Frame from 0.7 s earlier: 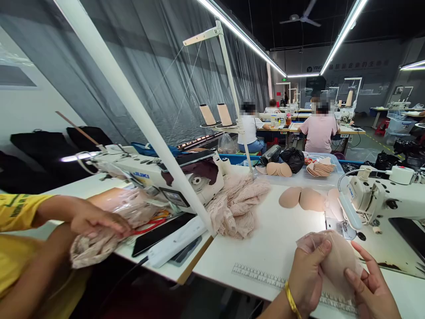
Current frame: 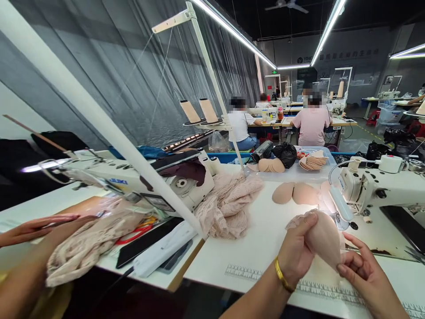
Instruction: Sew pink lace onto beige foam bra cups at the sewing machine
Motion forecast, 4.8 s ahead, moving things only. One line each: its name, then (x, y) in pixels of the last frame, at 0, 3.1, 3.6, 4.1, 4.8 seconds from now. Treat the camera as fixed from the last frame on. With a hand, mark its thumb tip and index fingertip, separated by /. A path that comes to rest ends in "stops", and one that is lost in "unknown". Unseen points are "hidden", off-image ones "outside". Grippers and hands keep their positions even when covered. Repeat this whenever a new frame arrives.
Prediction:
beige foam bra cup with pink lace: (323, 239) (347, 259) (341, 254) (335, 243) (335, 237)
left hand: (317, 218)/(318, 219) (325, 265)/(336, 266) (318, 249)/(327, 251) (316, 234)/(321, 237) (319, 230)/(328, 231)

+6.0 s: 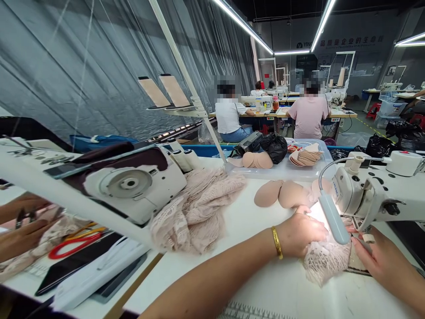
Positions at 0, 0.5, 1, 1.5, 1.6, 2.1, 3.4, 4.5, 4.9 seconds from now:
beige foam bra cup with pink lace: (327, 253) (327, 254) (326, 281) (325, 282) (326, 287) (324, 280) (325, 274) (321, 272) (322, 272)
black thread snips: hidden hidden hidden (420, 285) (395, 306) (352, 263) (349, 262) (341, 261) (341, 261)
left hand: (314, 246)/(322, 247) (313, 248)/(319, 247) (330, 265)/(315, 271) (324, 266)/(335, 242) (325, 268)/(334, 252) (325, 269)/(324, 270) (329, 258)/(329, 250) (325, 251)/(320, 258) (324, 249)/(321, 259)
right hand: (353, 241)/(349, 240) (353, 243)/(345, 233) (385, 261)/(373, 251) outside/(421, 285) (397, 299)/(384, 277) (340, 258)/(349, 272) (333, 250)/(344, 273) (336, 257)/(332, 246) (336, 258)/(332, 247)

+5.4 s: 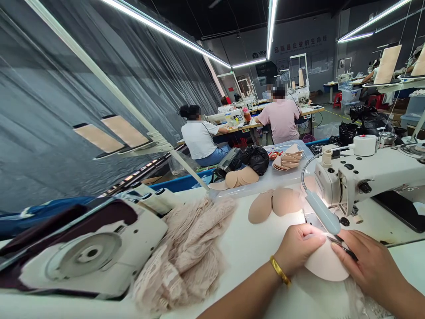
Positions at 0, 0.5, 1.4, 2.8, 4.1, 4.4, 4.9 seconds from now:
black thread snips: (343, 245) (343, 246) (342, 246) (342, 244) (337, 244) stops

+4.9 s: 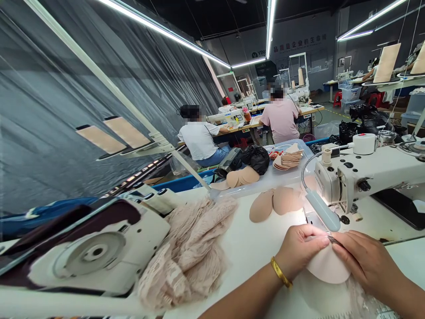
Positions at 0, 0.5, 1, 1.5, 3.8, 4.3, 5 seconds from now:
beige foam bra cup with pink lace: (329, 264) (329, 264) (329, 265) (329, 265) outside outside outside
black thread snips: (336, 242) (337, 242) (336, 242) (332, 240) (404, 239) stops
left hand: (331, 241)/(329, 245) (332, 241)/(329, 246) (332, 241)/(329, 244) (332, 242)/(329, 246) outside/(329, 305) outside outside
right hand: (339, 247)/(329, 240) (339, 248)/(329, 238) (339, 247)/(329, 238) (338, 247)/(329, 238) (361, 309)/(334, 273) outside outside

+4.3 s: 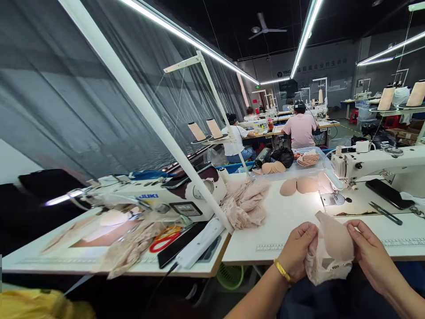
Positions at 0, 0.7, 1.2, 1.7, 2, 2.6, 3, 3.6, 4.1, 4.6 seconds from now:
beige foam bra cup with pink lace: (331, 249) (328, 252) (335, 247) (337, 238) (341, 236) (344, 231) (332, 213) (341, 206) (335, 209) (338, 208)
left hand: (318, 226)/(315, 239) (322, 247)/(312, 251) (323, 230)/(320, 239) (325, 221)/(324, 231) (332, 228)/(331, 234) (339, 225)/(340, 222) (335, 219)/(338, 217) (327, 213)/(330, 210) (324, 210)/(333, 210) (322, 204)/(329, 205)
right hand: (349, 224)/(344, 231) (338, 231)/(338, 239) (347, 222)/(342, 226) (347, 225)/(342, 218) (347, 220)/(343, 214) (351, 215)/(342, 211) (349, 222)/(343, 217) (350, 202)/(340, 206) (349, 203)/(336, 204) (352, 203)/(337, 199)

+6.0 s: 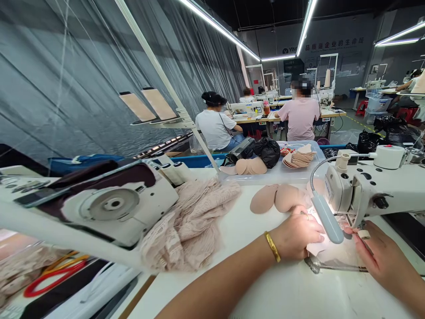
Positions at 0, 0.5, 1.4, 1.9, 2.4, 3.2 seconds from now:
beige foam bra cup with pink lace: (332, 248) (329, 244) (323, 236) (326, 236) (306, 223) (276, 204)
left hand: (310, 246)/(318, 246) (308, 242)/(314, 244) (325, 267)/(318, 263) (325, 247)/(322, 245) unknown
right hand: (358, 241)/(346, 233) (357, 240)/(350, 237) (350, 268)/(328, 256) (348, 250)/(331, 245) (347, 247)/(331, 234) (345, 243)/(331, 238)

